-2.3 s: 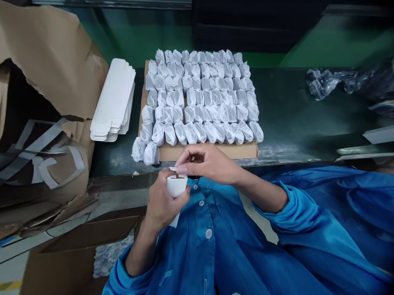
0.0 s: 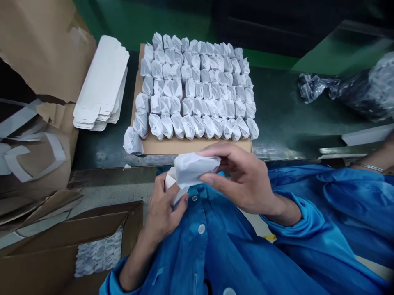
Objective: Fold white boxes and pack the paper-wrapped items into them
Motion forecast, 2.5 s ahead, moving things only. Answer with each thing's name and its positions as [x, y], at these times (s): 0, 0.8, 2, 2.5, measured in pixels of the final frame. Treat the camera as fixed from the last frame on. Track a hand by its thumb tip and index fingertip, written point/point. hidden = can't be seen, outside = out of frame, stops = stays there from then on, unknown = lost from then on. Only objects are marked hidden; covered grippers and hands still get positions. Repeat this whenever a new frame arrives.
white folding box: [175, 188] [171, 183] [332, 118] [332, 118]
white folding box: [101, 80] [101, 80] [103, 73] [186, 134]
left hand: [183, 194]/[185, 182] [178, 185]/[197, 182] [114, 91]/[112, 92] [186, 178]/[156, 147]
right hand: [201, 173]/[199, 154] [188, 172]/[189, 168] [280, 96]/[272, 90] [187, 135]/[183, 134]

